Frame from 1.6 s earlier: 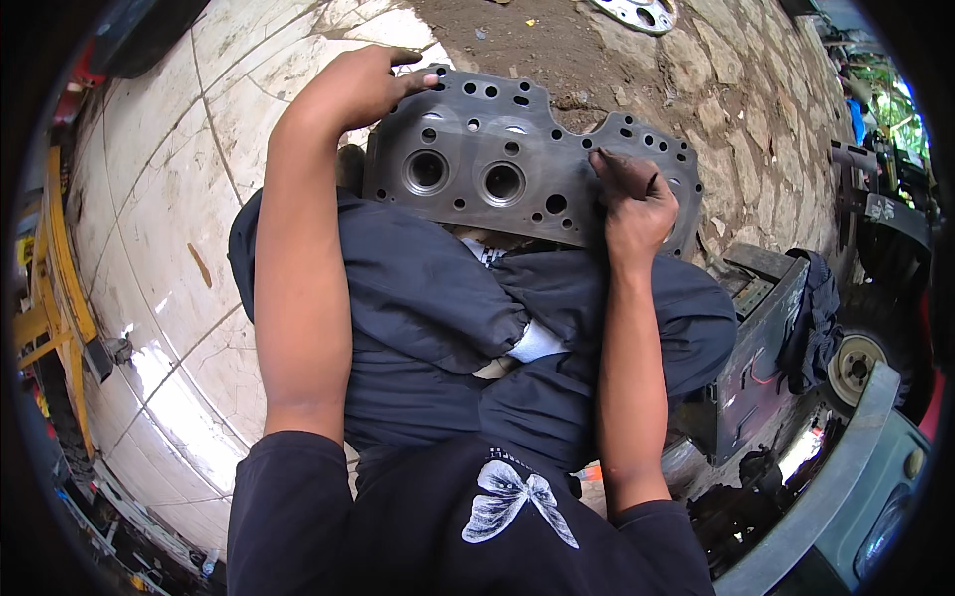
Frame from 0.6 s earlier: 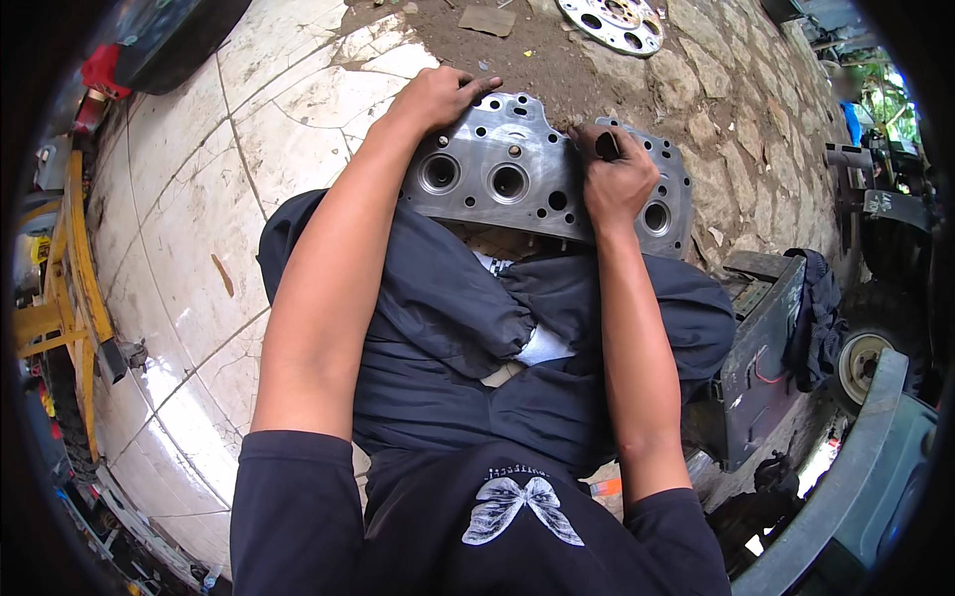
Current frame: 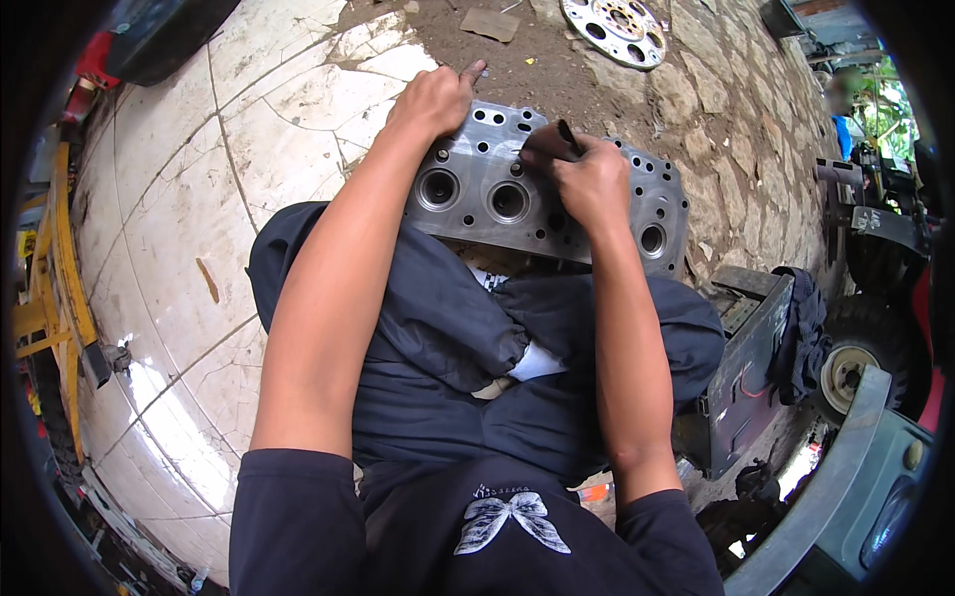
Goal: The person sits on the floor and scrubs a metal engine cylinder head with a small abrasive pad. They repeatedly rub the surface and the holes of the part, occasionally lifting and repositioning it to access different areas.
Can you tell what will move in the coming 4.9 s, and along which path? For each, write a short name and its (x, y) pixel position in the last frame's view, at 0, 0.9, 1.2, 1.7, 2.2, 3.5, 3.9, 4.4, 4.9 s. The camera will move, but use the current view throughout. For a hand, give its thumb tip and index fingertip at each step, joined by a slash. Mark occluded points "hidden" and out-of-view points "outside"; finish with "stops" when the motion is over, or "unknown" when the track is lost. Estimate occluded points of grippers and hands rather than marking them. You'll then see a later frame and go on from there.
reddish-brown folded sandpaper: (552, 145) (495, 123) (463, 117) (492, 129) (450, 120) (602, 167) (596, 137) (586, 135) (580, 135)
left hand: (481, 63)/(447, 98) (489, 87)/(461, 113) (493, 81)/(461, 116) (490, 83)/(466, 108) (490, 106)/(474, 101) (470, 131)/(441, 136) (468, 95)/(436, 120) (458, 89)/(423, 120) (452, 97)/(425, 133)
right hand: (550, 163)/(552, 138) (482, 144)/(503, 119) (469, 142)/(481, 112) (493, 149)/(500, 120) (460, 139)/(471, 114) (585, 151)/(607, 155) (589, 134)/(607, 131) (590, 147)/(598, 132) (584, 147)/(592, 131)

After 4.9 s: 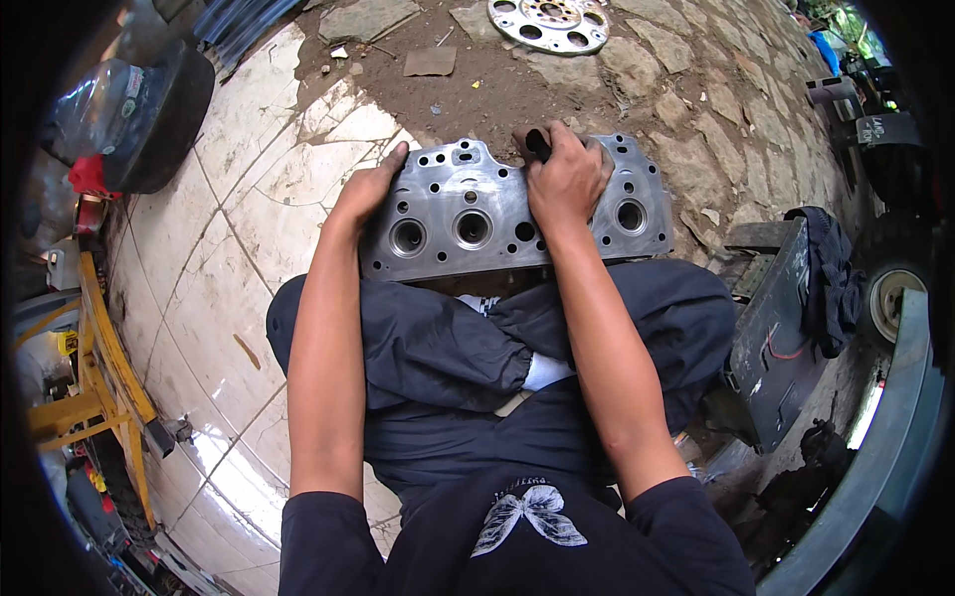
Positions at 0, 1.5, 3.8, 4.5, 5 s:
reddish-brown folded sandpaper: (534, 143) (497, 149) (624, 126) (630, 125) (585, 110)
left hand: (409, 146)/(402, 182) (427, 119)/(410, 153) (441, 133)/(421, 149) (414, 168)/(410, 155) (402, 155)/(396, 144)
right hand: (541, 153)/(544, 136) (490, 171)/(502, 142) (618, 127)/(622, 117) (600, 112)/(625, 114) (551, 110)/(567, 100)

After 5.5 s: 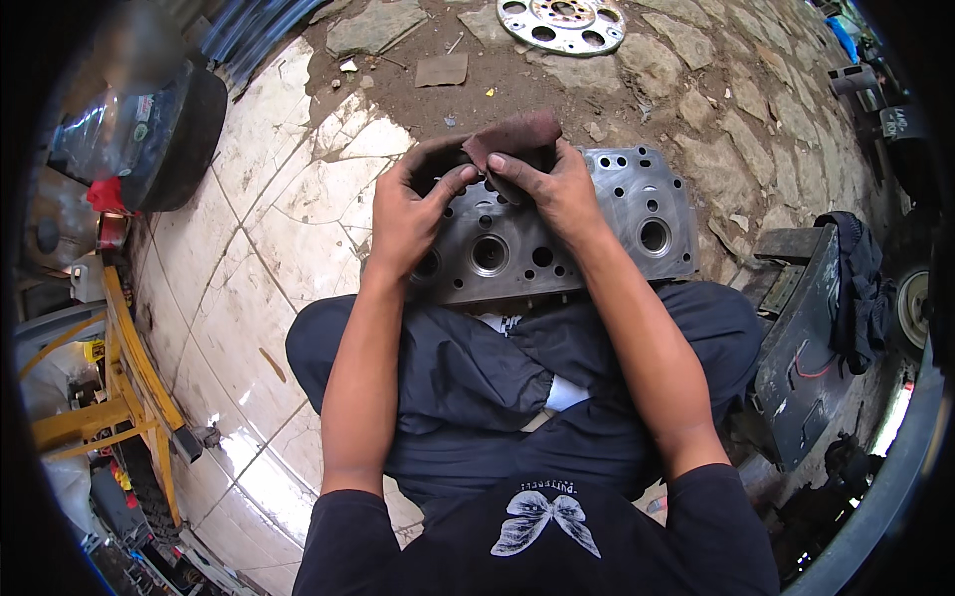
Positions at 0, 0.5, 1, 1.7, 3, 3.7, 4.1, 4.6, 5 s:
reddish-brown folded sandpaper: (510, 142) (487, 151) (440, 232) (475, 214) (494, 207) (482, 199) (476, 186) (480, 194) (476, 196)
left hand: (472, 170)/(463, 146) (438, 163)/(441, 142) (447, 203)/(443, 188) (476, 208)/(481, 189) (460, 192)/(467, 179) (456, 184)/(454, 179) (446, 169)/(441, 164) (451, 166)/(446, 147) (454, 169)/(447, 145)
right hand: (489, 163)/(492, 140) (539, 124)/(544, 100) (570, 107)/(576, 105) (548, 126)/(559, 120) (483, 176)/(498, 167) (479, 181)/(490, 163) (479, 176)/(484, 153) (473, 186)/(475, 167) (474, 209)/(475, 155)

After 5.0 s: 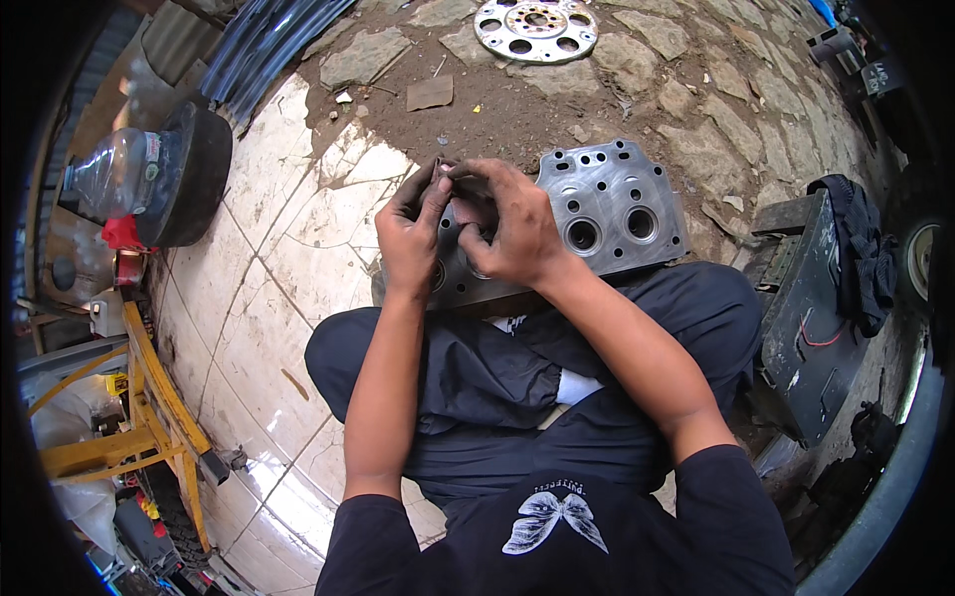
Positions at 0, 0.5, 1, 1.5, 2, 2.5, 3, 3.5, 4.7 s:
reddish-brown folded sandpaper: (467, 206) (459, 203) (470, 197) (491, 180) (511, 167) (506, 199) (507, 199) (500, 197) (526, 213)
left hand: (445, 183)/(438, 162) (432, 179)/(435, 166) (451, 182)/(443, 169) (450, 174)/(449, 162) (467, 185)/(465, 180) (438, 163)/(430, 183) (440, 164)/(437, 189) stops
right hand: (466, 217)/(460, 167) (462, 175)/(473, 151) (463, 186)/(471, 163) (454, 195)/(459, 173) (477, 192)/(485, 171) (520, 210)/(490, 193) (521, 209)/(492, 195) (502, 202)/(499, 184) (515, 216)/(509, 199)

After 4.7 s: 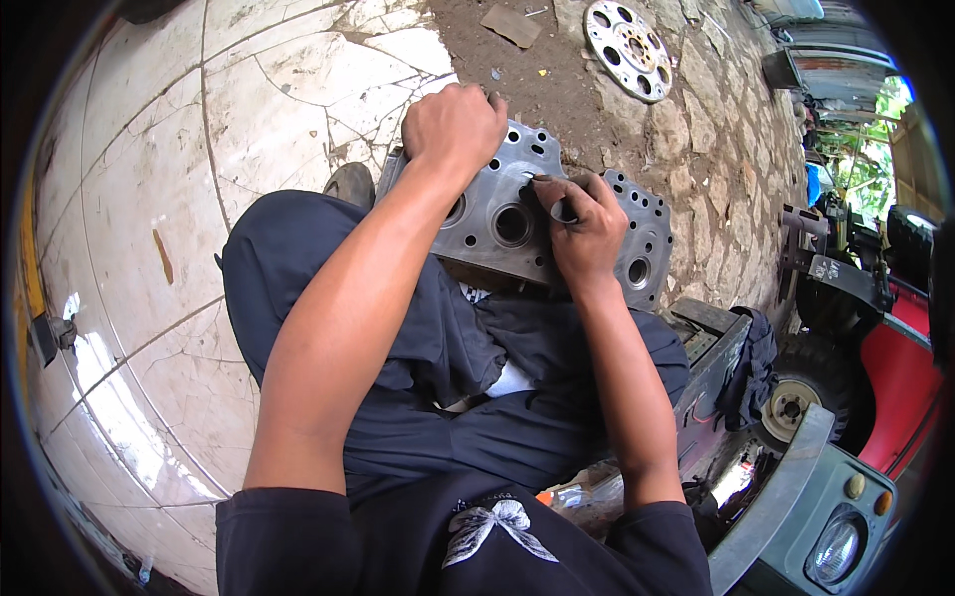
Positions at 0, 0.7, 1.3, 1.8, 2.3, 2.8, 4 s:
reddish-brown folded sandpaper: (557, 201) (554, 178) (552, 180) (556, 178) (553, 176) (553, 178) (668, 218)
left hand: (498, 101)/(468, 113) (499, 100)/(468, 111) (501, 102)/(470, 110) (501, 101)/(472, 117) (500, 102)/(469, 114) (497, 100)/(469, 116) (519, 154)/(456, 122)
right hand: (543, 196)/(550, 178) (541, 178)/(543, 167) (540, 182)/(544, 171) (542, 177)/(542, 167) (543, 178)/(543, 166) (544, 178)/(548, 167) (632, 188)/(633, 191)

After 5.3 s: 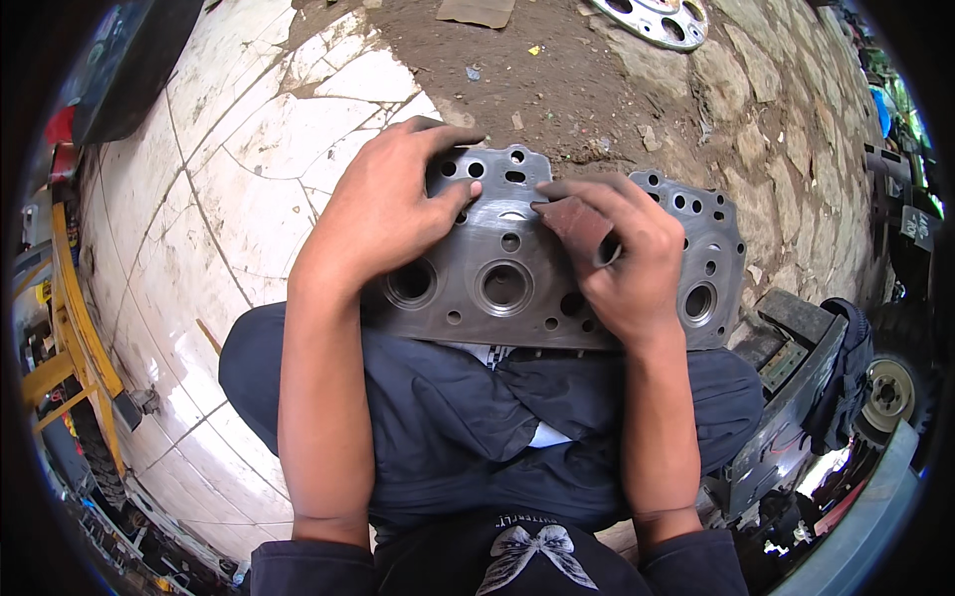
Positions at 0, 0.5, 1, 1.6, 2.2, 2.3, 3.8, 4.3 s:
grey metal engine cylinder head: (558, 265) (563, 274) (563, 274) (545, 268) stops
reddish-brown folded sandpaper: (580, 231) (626, 193) (615, 190) (559, 210) (544, 222) (544, 220) (526, 216) (532, 219)
left hand: (472, 184)/(471, 135) (558, 203)/(554, 163) (526, 195)/(521, 182) (462, 136)/(436, 140) (473, 139)/(448, 156) (473, 138)/(448, 154) (477, 132)/(452, 147) (472, 134)/(449, 143)
right hand: (555, 221)/(561, 194) (576, 219)/(581, 175) (557, 202)/(560, 176) (542, 230)/(558, 215) (528, 232)/(547, 219) (526, 231)/(546, 218) (532, 222)/(534, 212) (530, 224)/(539, 211)

